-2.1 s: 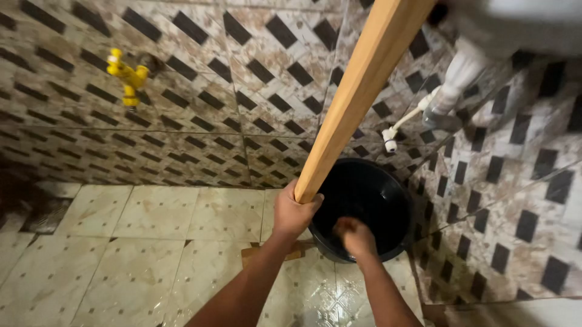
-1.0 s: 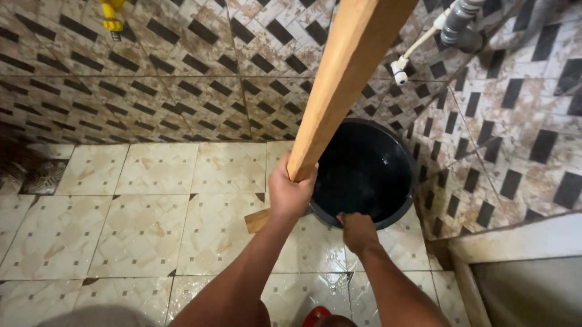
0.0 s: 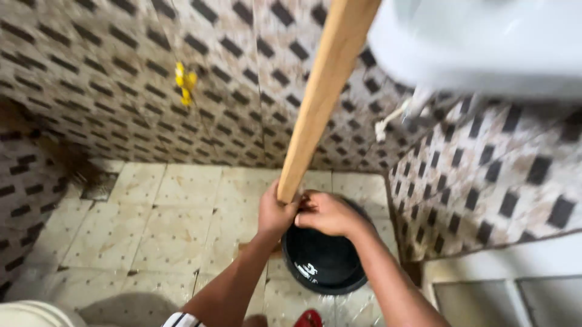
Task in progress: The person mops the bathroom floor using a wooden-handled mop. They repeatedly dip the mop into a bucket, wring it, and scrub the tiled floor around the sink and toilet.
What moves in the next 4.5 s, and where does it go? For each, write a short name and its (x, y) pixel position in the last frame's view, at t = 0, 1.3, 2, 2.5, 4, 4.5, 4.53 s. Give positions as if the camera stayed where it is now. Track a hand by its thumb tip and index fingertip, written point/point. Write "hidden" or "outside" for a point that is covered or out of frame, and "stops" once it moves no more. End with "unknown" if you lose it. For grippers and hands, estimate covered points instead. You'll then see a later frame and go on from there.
wooden long-handled mop: (291, 183) outside outside outside outside outside outside
left hand: (300, 192)/(292, 179) outside outside outside (419, 59)/(414, 53) (521, 199)/(513, 175) (528, 202)/(517, 178)
right hand: (297, 222)/(289, 206) outside outside outside outside unknown

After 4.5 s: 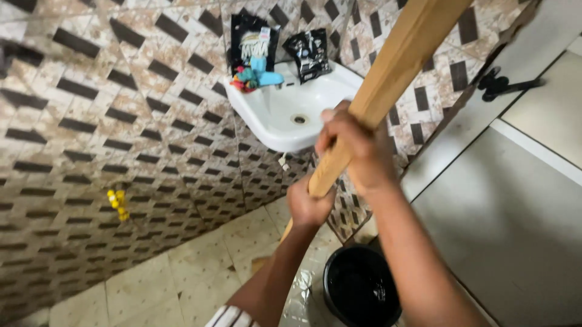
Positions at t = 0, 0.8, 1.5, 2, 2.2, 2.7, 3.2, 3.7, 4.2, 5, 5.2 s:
wooden long-handled mop: (324, 180) (392, 184) (378, 185) (372, 194) (377, 205) (374, 222) (362, 193) (376, 169) (373, 160) (377, 166) (334, 217)
left hand: (332, 186)/(327, 179) (389, 196)/(395, 185) (379, 203)/(386, 192) (373, 207)/(377, 195) (375, 225)/(374, 207) (358, 236)/(352, 221) (352, 204)/(346, 202) (371, 188)/(369, 174) (363, 180)/(359, 171) (365, 185)/(363, 176) (313, 233)/(311, 219)
right hand: (330, 120)/(337, 139) (430, 134)/(425, 151) (408, 144)/(410, 159) (399, 167)/(399, 178) (421, 149)/(423, 150) (457, 130)/(471, 139) (404, 125)/(416, 142) (445, 111)/(442, 118) (418, 97)/(418, 102) (426, 102)/(427, 106) (374, 175)/(373, 180)

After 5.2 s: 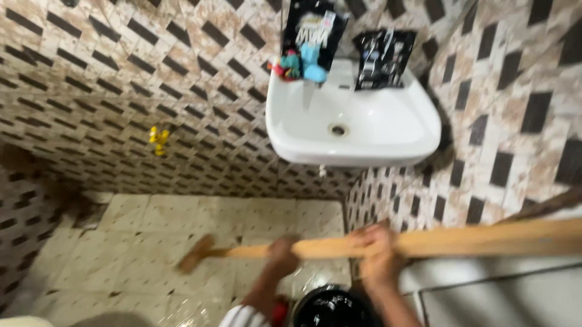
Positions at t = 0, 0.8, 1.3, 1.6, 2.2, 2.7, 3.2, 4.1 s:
wooden long-handled mop: (314, 249) (336, 230) (420, 216) (360, 214) (391, 207) (402, 213) (408, 225) (367, 226)
left hand: (296, 248)/(301, 234) (338, 215)/(336, 202) (407, 222)/(412, 217) (346, 222)/(349, 213) (380, 225)/(379, 205) (391, 209)/(397, 200) (390, 228)/(397, 221) (361, 232)/(357, 216)
right hand: (367, 237)/(365, 242) (404, 198)/(404, 208) (532, 175)/(531, 195) (431, 190)/(428, 196) (465, 183)/(466, 188) (458, 218)/(450, 222) (475, 222)/(472, 230) (407, 229)/(403, 236)

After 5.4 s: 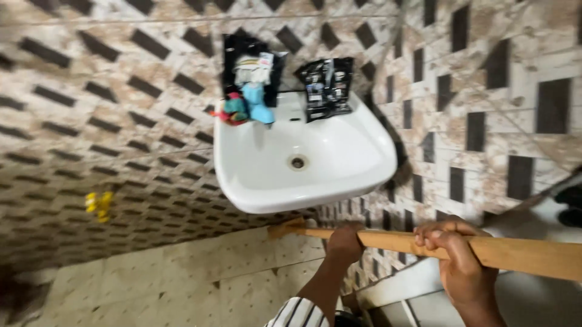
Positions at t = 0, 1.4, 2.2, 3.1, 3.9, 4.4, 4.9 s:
wooden long-handled mop: (375, 240) (409, 255) (340, 277) (224, 267) outside outside (367, 320)
left hand: (360, 240)/(362, 227) (383, 255)/(386, 246) (319, 282)/(310, 266) (248, 275)/(236, 269) (242, 324)/(232, 318) (347, 324)/(341, 307) (343, 318)/(339, 301)
right hand: (439, 234)/(433, 243) (488, 246)/(475, 256) (397, 242)/(402, 258) (181, 231)/(201, 237) (233, 293)/(244, 302) (468, 267)/(479, 284) (451, 248)/(468, 267)

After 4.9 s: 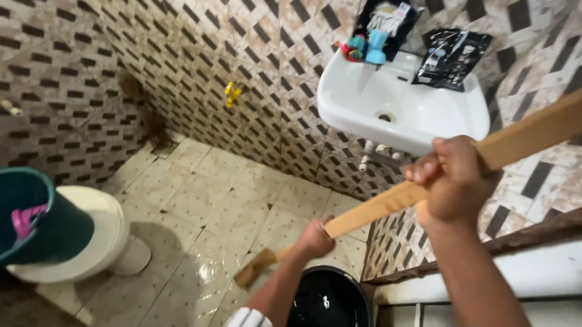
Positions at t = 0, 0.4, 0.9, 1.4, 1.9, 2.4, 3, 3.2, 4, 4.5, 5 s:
wooden long-handled mop: (347, 220) (348, 216) (361, 219) (288, 222) (261, 204) (215, 207) (169, 165) (150, 196) (185, 94) (144, 86) (124, 83)
left hand: (332, 238)/(336, 227) (332, 230)/(336, 220) (345, 227)/(348, 216) (281, 243)/(275, 223) (276, 216)/(263, 209) (232, 233)/(227, 223) (199, 188)/(197, 179) (170, 227)/(172, 217) (212, 131)/(208, 126) (175, 123)/(170, 113) (164, 124)/(160, 120)
right hand: (441, 142)/(445, 162) (452, 133)/(456, 149) (477, 131)/(478, 148) (332, 132)/(338, 145) (281, 73)/(300, 97) (206, 80)/(220, 102) (123, 7)/(135, 23) (131, 70)/(130, 80) outside outside outside

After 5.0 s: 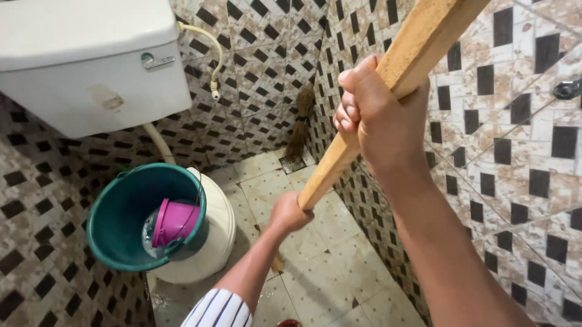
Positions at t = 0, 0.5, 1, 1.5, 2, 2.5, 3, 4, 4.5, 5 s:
wooden long-handled mop: (316, 188) (358, 205) (414, 196) (443, 234) (495, 270) (518, 280) (562, 322) outside outside outside
left hand: (310, 212)/(307, 202) (343, 226)/(344, 216) (399, 220)/(401, 206) (423, 250)/(422, 238) (463, 287)/(466, 271) (472, 285)/(477, 275) (501, 321)/(509, 305) outside outside outside
right hand: (347, 71)/(363, 91) (450, 85)/(462, 114) (468, 103)/(473, 113) (523, 159)/(534, 181) outside outside outside outside outside outside

